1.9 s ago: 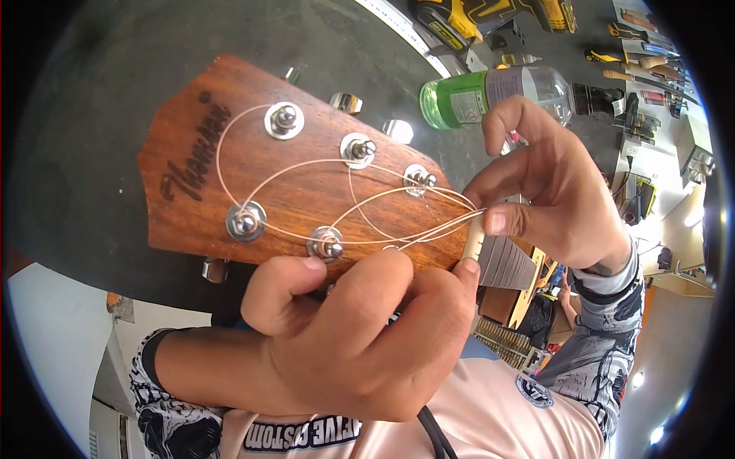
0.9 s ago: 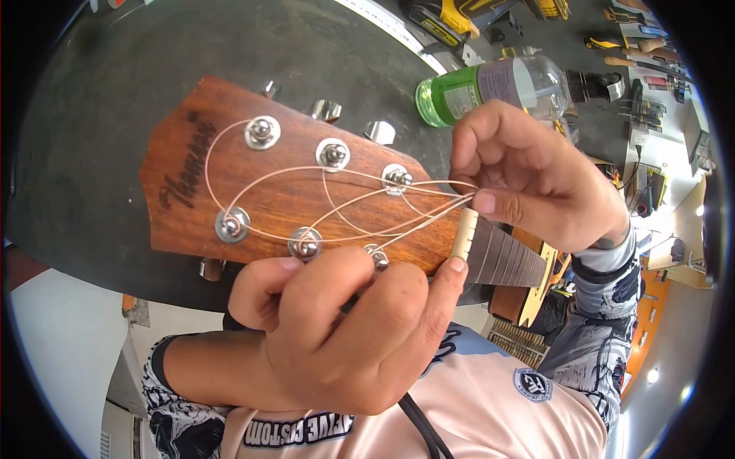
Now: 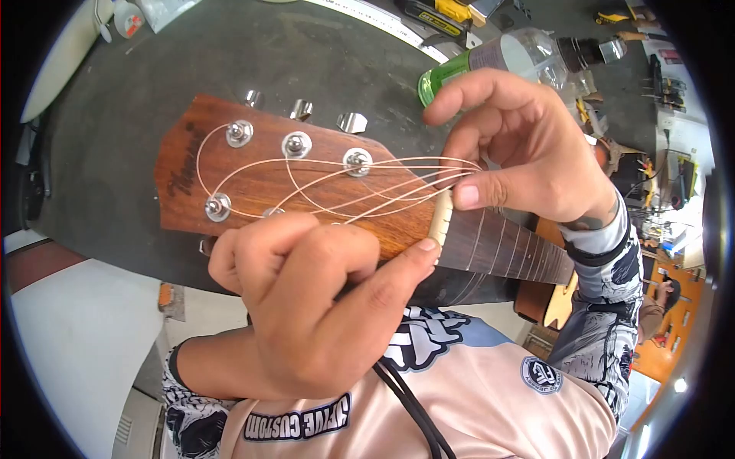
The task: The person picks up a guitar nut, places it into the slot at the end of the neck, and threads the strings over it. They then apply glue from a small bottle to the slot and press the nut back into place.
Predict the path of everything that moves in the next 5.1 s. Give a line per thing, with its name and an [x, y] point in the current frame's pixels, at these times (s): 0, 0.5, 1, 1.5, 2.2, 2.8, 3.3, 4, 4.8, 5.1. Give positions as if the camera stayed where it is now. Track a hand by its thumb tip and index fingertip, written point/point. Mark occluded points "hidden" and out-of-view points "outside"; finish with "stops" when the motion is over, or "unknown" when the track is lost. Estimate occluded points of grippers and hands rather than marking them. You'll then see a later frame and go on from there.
cream guitar nut: [441, 221] [423, 237] [428, 243] [428, 244] [400, 241] [364, 233] [377, 236] [423, 235] [426, 244] [429, 241]
bunch of guitar strings: [459, 171] [447, 179] [454, 184] [453, 187] [411, 183] [383, 168] [393, 172] [435, 181] [416, 216] [416, 216]
left hand: [396, 273]/[419, 249] [374, 286]/[392, 263] [386, 288]/[408, 264] [376, 290]/[394, 271] [393, 299]/[365, 287] [359, 310]/[329, 289] [363, 313]/[338, 292] [388, 285]/[392, 274] [395, 285]/[410, 273] [386, 287]/[410, 275]
right hand: [454, 207]/[419, 111] [443, 211]/[404, 92] [455, 218]/[412, 97] [455, 219]/[399, 85] [409, 221]/[360, 65] [376, 212]/[339, 51] [391, 214]/[334, 76] [445, 218]/[372, 107] [442, 219]/[390, 102] [442, 220]/[386, 101]

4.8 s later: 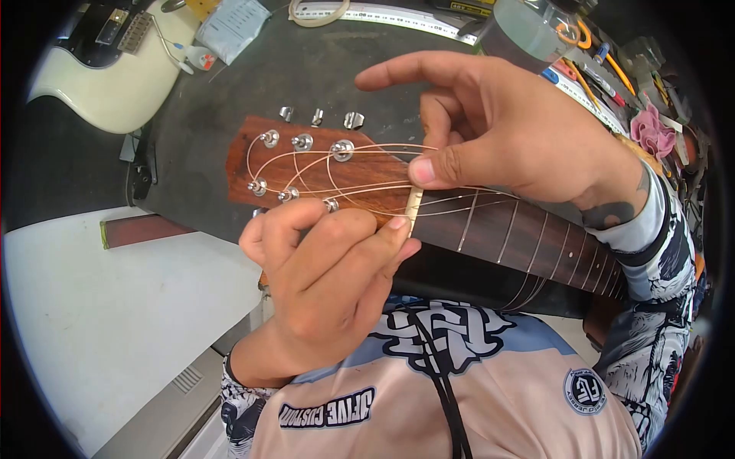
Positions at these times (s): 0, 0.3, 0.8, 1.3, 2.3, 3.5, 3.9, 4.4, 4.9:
cream guitar nut: [413, 207] [413, 203] [418, 187] [438, 190] [424, 172] [429, 180] [438, 184] [425, 189] [388, 202]
bunch of guitar strings: [402, 181] [402, 181] [432, 163] [433, 117] [438, 117] [397, 102] [429, 99] [424, 91] hidden
left hand: [397, 246]/[394, 229] [384, 245]/[388, 228] [381, 235]/[381, 236] [392, 232]/[401, 223] [393, 208]/[410, 158] [422, 219]/[419, 190] [430, 213]/[429, 186] [413, 213]/[421, 186] [382, 228]/[385, 190]
right hand: [411, 179]/[379, 96] [410, 180]/[376, 95] [456, 184]/[396, 88] [455, 123]/[421, 87] [453, 137]/[435, 116] [448, 120]/[426, 77] [461, 115]/[434, 74] [463, 110]/[436, 74] [491, 75]/[478, 70]

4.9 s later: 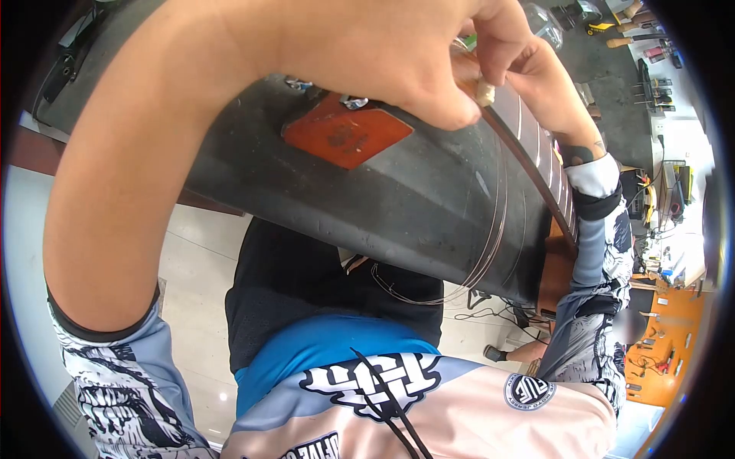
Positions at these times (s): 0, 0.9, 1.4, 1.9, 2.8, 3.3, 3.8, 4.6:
cream guitar nut: [486, 92] [485, 136] [465, 162] [446, 177] [375, 225] [325, 178] [383, 174] [420, 124]
bunch of guitar strings: hidden hidden [441, 113] [438, 118] [390, 111] [331, 136] [384, 106] [425, 113]
left hand: [468, 119]/[473, 86] [420, 217]/[457, 158] [454, 242]/[439, 183] [444, 250]/[432, 191] [341, 281]/[366, 198] [317, 203]/[281, 154] [331, 181]/[252, 129] [383, 131]/[357, 101]
right hand: [488, 72]/[477, 66] [464, 137]/[445, 79] [457, 141]/[429, 77] [448, 150]/[431, 90] [417, 158]/[404, 120] [373, 169]/[345, 140] [397, 139]/[402, 119] [432, 134]/[440, 112]

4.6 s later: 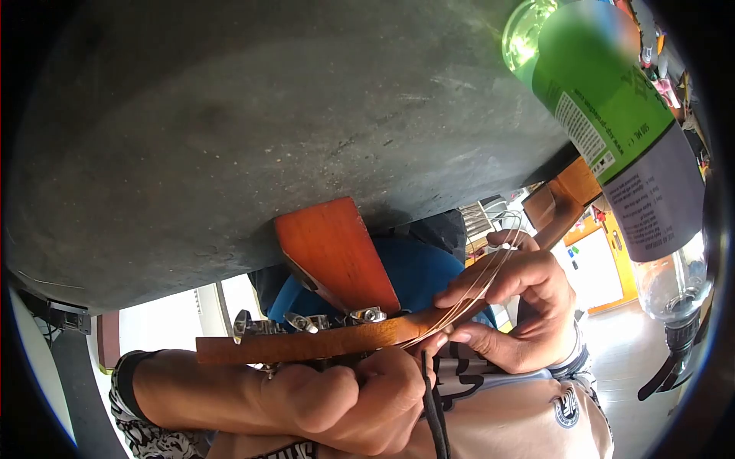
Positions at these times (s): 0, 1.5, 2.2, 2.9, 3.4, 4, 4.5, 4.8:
cream guitar nut: [448, 329] [437, 390] [477, 352] [487, 339] hidden hidden hidden hidden
bunch of guitar strings: [467, 298] [476, 361] [540, 333] stops
left hand: [415, 341]/[395, 349] [419, 393]/[426, 405] [458, 359]/[464, 356] [470, 348]/[473, 334] [469, 344]/[469, 336] [467, 356]/[471, 355] [470, 357]/[467, 349] [504, 431]/[551, 442]
right hand: [455, 331]/[485, 298] [524, 349]/[549, 340] [487, 372]/[511, 384] outside outside outside unknown

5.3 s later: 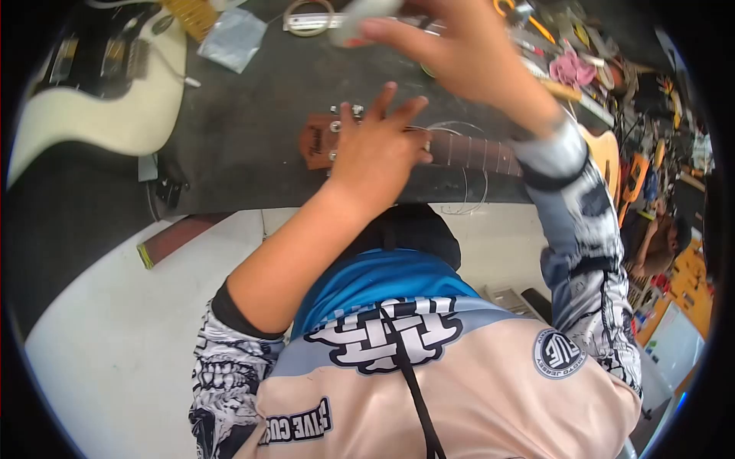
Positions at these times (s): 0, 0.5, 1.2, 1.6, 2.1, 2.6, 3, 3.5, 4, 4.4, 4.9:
cream guitar nut: hidden [414, 144] [408, 144] [409, 144] [413, 146] [419, 149] [421, 150] stops
small glue bottle with blue nozzle: [362, 20] [541, 196] [511, 204] [502, 198] [500, 198] [518, 188] [515, 182] [501, 172] stops
left hand: [420, 159]/[420, 140] [406, 155]/[413, 134] [399, 156]/[408, 131] [397, 155]/[410, 129] [401, 155]/[413, 135] [406, 157]/[418, 135] [406, 157]/[419, 136] [409, 160]/[420, 138] [412, 162]/[424, 139] stops
right hand: [372, 34]/[370, 3] [538, 203]/[544, 183] [504, 213]/[509, 191] [493, 209]/[495, 184] [489, 213]/[496, 188] [517, 200]/[519, 175] [538, 191]/[508, 164] [515, 171]/[491, 158] [507, 167]/[489, 156] [503, 167]/[487, 156] [503, 172]/[490, 159]

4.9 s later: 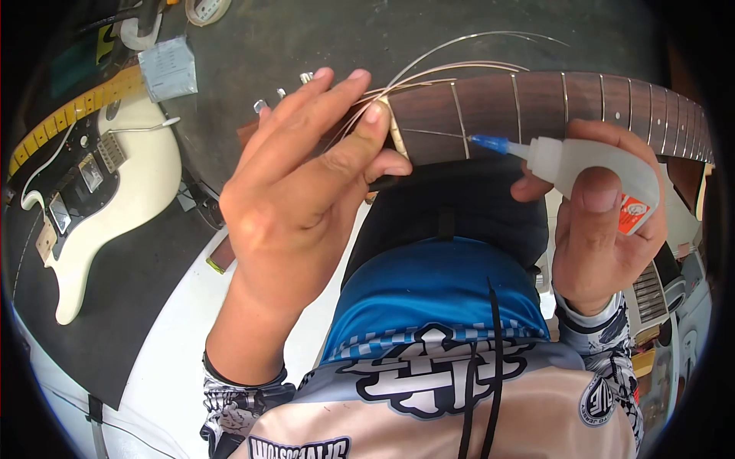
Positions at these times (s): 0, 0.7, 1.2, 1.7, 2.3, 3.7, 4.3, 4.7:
cream guitar nut: [395, 132] [395, 134] [393, 135] [384, 133] [373, 130] [368, 134] [379, 138] [379, 139]
small glue bottle with blue nozzle: [594, 174] [594, 192] [590, 191] [586, 192] hidden hidden hidden hidden
right hand: [595, 184]/[568, 110] [580, 210]/[572, 113] [573, 210]/[573, 113] [570, 216]/[568, 115] unknown

